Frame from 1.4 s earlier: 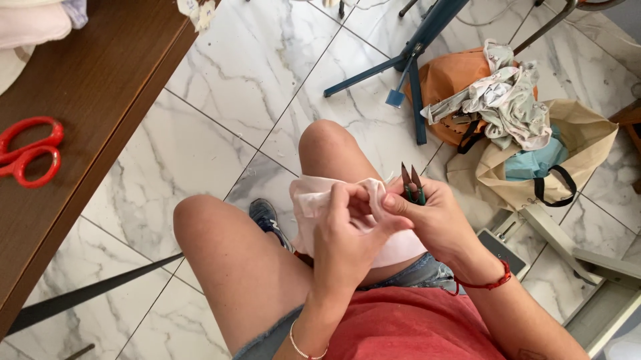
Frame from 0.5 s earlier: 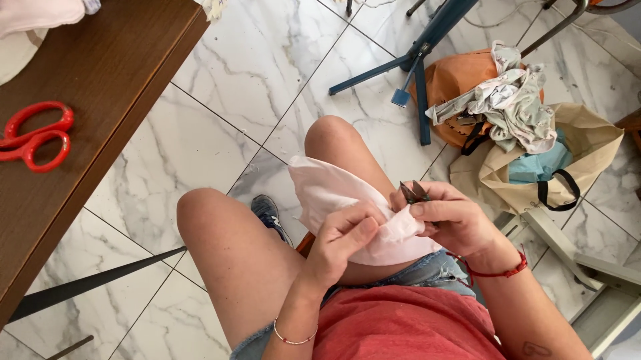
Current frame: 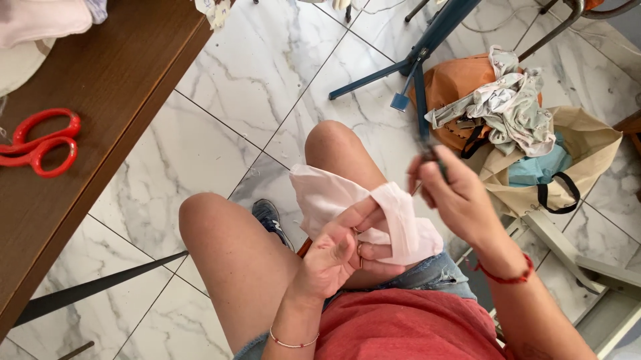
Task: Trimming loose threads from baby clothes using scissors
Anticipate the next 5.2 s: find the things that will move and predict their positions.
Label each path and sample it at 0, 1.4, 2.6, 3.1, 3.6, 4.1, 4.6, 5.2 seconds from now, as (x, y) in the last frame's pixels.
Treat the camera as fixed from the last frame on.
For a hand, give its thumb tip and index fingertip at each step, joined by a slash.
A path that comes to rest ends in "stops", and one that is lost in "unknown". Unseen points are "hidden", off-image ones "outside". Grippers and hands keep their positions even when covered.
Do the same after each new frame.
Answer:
green thread snips: (434, 160) (413, 176) (471, 148) (428, 199) (427, 192) (400, 190) (400, 183) (478, 137)
left hand: (349, 239)/(384, 200) (340, 256)/(368, 175) (332, 240)/(365, 174) (350, 233)/(365, 164) (342, 233)/(355, 163) (335, 234)/(349, 160) (338, 232)/(358, 160) (324, 215)/(351, 191)
right hand: (421, 164)/(407, 176) (416, 183)/(416, 192) (458, 150)/(471, 136) (396, 187)/(395, 179) (423, 199)/(407, 184) (396, 197)/(403, 205) (403, 190)/(405, 199) (456, 128)/(451, 122)

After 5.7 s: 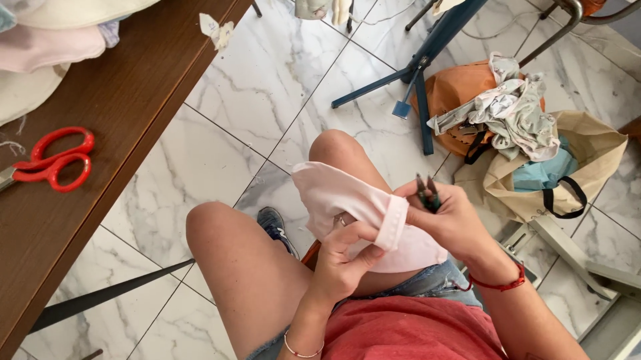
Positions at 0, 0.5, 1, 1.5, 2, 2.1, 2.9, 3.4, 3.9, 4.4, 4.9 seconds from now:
pale pink baby pants: (366, 214) (366, 217) (355, 245) (319, 235) (316, 254) (318, 254) (328, 231) stops
green thread snips: (429, 197) (426, 198) (336, 119) (243, 89) (141, 57) stops
red-handled scissors: (37, 169) (37, 169) (37, 169) (37, 169) (103, 189) (172, 176) (416, 194) (412, 196) (413, 196) (410, 192) (414, 197)
left hand: (386, 247)/(384, 248) (386, 238)/(382, 240) (355, 250)/(364, 224) (355, 244)/(349, 195) (355, 285)/(363, 221) (354, 277)/(361, 214) (314, 188)/(326, 151) (319, 192)/(330, 154) (333, 200)/(332, 159) (338, 196)/(338, 160) (376, 202)/(343, 161)
right hand: (392, 209)/(390, 206) (398, 204)/(389, 201) (332, 137)/(312, 94) (79, 115)/(46, 132) (144, 202)/(116, 185) (222, 197)/(176, 177) (411, 226)/(426, 196) (405, 230)/(418, 198) (406, 230)/(422, 202) (403, 220)/(418, 195) (405, 226)/(424, 204)

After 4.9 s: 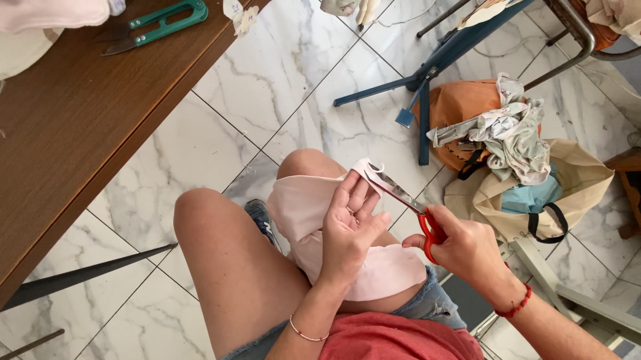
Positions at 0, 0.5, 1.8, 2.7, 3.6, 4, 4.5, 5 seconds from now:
pale pink baby pants: (335, 236) (334, 236) (353, 243) (342, 243) (337, 238) (335, 237) (356, 199) (346, 211)
red-handled scissors: (420, 211) (418, 207) (405, 189) (414, 216) (438, 192) (406, 207) (438, 223) (438, 220)
left hand: (387, 215)/(356, 167) (388, 218)/(360, 169) (375, 250)/(372, 260) (310, 241)/(346, 182) (310, 215)/(321, 223) (318, 224)/(320, 227) (398, 205)/(397, 193) (358, 271)/(357, 262)
right hand: (407, 240)/(429, 219) (411, 233)/(428, 215) (381, 217)/(406, 214) (402, 248)/(425, 223) (407, 222)/(422, 206) (379, 237)/(395, 222) (408, 260)/(428, 244) (409, 253)/(439, 251)

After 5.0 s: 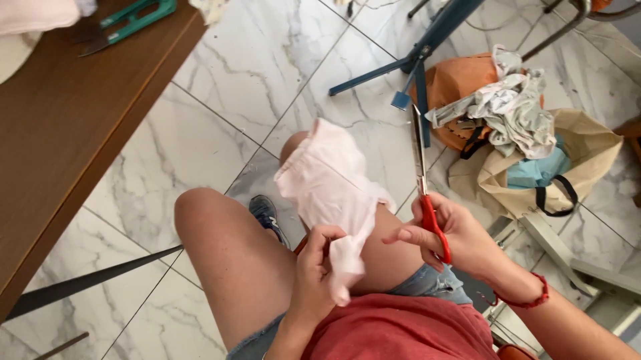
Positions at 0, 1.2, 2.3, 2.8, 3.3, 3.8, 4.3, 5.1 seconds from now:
pale pink baby pants: (333, 195) (335, 190) (335, 205) (340, 210) (338, 222) (330, 214) (335, 210) (336, 207)
red-handled scissors: (425, 196) (358, 220) (363, 223) (363, 227) (386, 200) (443, 242) (445, 243) (446, 247)
left hand: (349, 252)/(347, 243) (344, 274)/(320, 265) (310, 269)/(315, 286) (323, 279)/(322, 285) (339, 280)/(353, 246) (385, 240)/(370, 214) (392, 243)/(380, 216) (387, 235)/(368, 208)
right hand: (398, 231)/(428, 227) (333, 257)/(357, 246) (348, 266)/(363, 252) (356, 272)/(375, 260) (371, 237)/(372, 216) (439, 279)/(457, 249) (444, 263)/(460, 254) (439, 275)/(465, 265)

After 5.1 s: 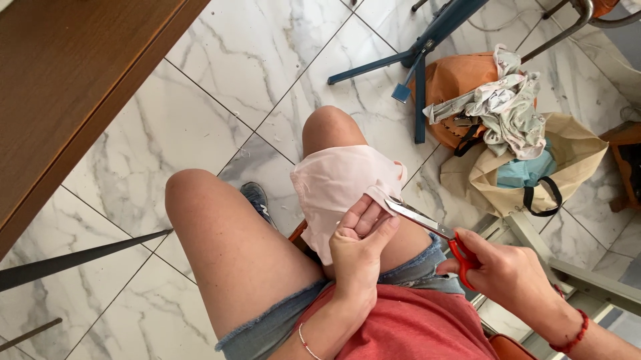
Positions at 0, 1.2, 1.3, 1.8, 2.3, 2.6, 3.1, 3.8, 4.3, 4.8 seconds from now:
pale pink baby pants: (343, 190) (345, 189) (346, 189) (346, 189) (356, 190) (354, 189) (358, 191) (353, 183) stops
red-handled scissors: (449, 236) (441, 233) (438, 230) (441, 230) (433, 187) (441, 183) (446, 178) (445, 226) stops
left hand: (396, 220)/(375, 192) (406, 226)/(370, 192) (406, 225)/(371, 192) (403, 223)/(372, 193) (406, 254)/(402, 235) (387, 230)/(390, 244) (390, 255)/(402, 222) (330, 235)/(364, 182) (335, 234)/(365, 179) (351, 239)/(380, 180)
right hand: (440, 264)/(468, 254) (429, 270)/(453, 244) (426, 266)/(449, 239) (430, 258)/(461, 250) (412, 221)/(422, 213) (406, 220)/(428, 207) (405, 203)/(428, 197) (432, 257)/(455, 229) (435, 254)/(457, 237) (428, 256)/(453, 230)

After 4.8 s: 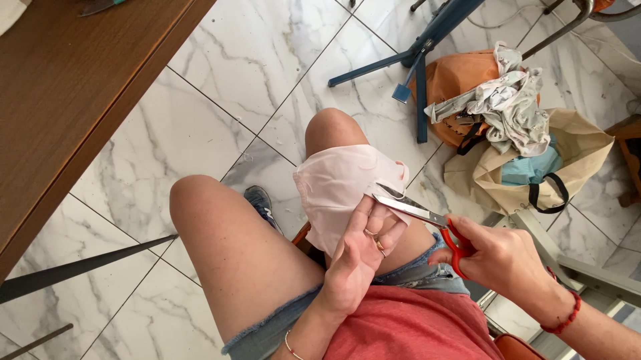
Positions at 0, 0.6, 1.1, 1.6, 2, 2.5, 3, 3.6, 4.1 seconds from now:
pale pink baby pants: (347, 188) (351, 192) (350, 186) (350, 185) (350, 185) (350, 179) (349, 177) stops
red-handled scissors: (443, 223) (468, 222) (475, 235) (497, 223) (448, 204) (447, 207) (463, 231) (458, 226) (454, 220)
left hand: (348, 244)/(377, 184) (422, 284)/(401, 205) (432, 275)/(405, 212) (424, 276)/(412, 217) (415, 247)/(411, 250) (392, 224)/(397, 223) (402, 223)/(383, 189) (412, 214)/(383, 178) (410, 206)/(382, 170)
right hand: (429, 258)/(454, 232) (451, 260)/(478, 235) (470, 255)/(486, 242) (473, 255)/(489, 235) (420, 234)/(440, 226) (413, 236)/(434, 226) (446, 259)/(473, 232) (439, 250)/(471, 239) (437, 241)/(466, 232)

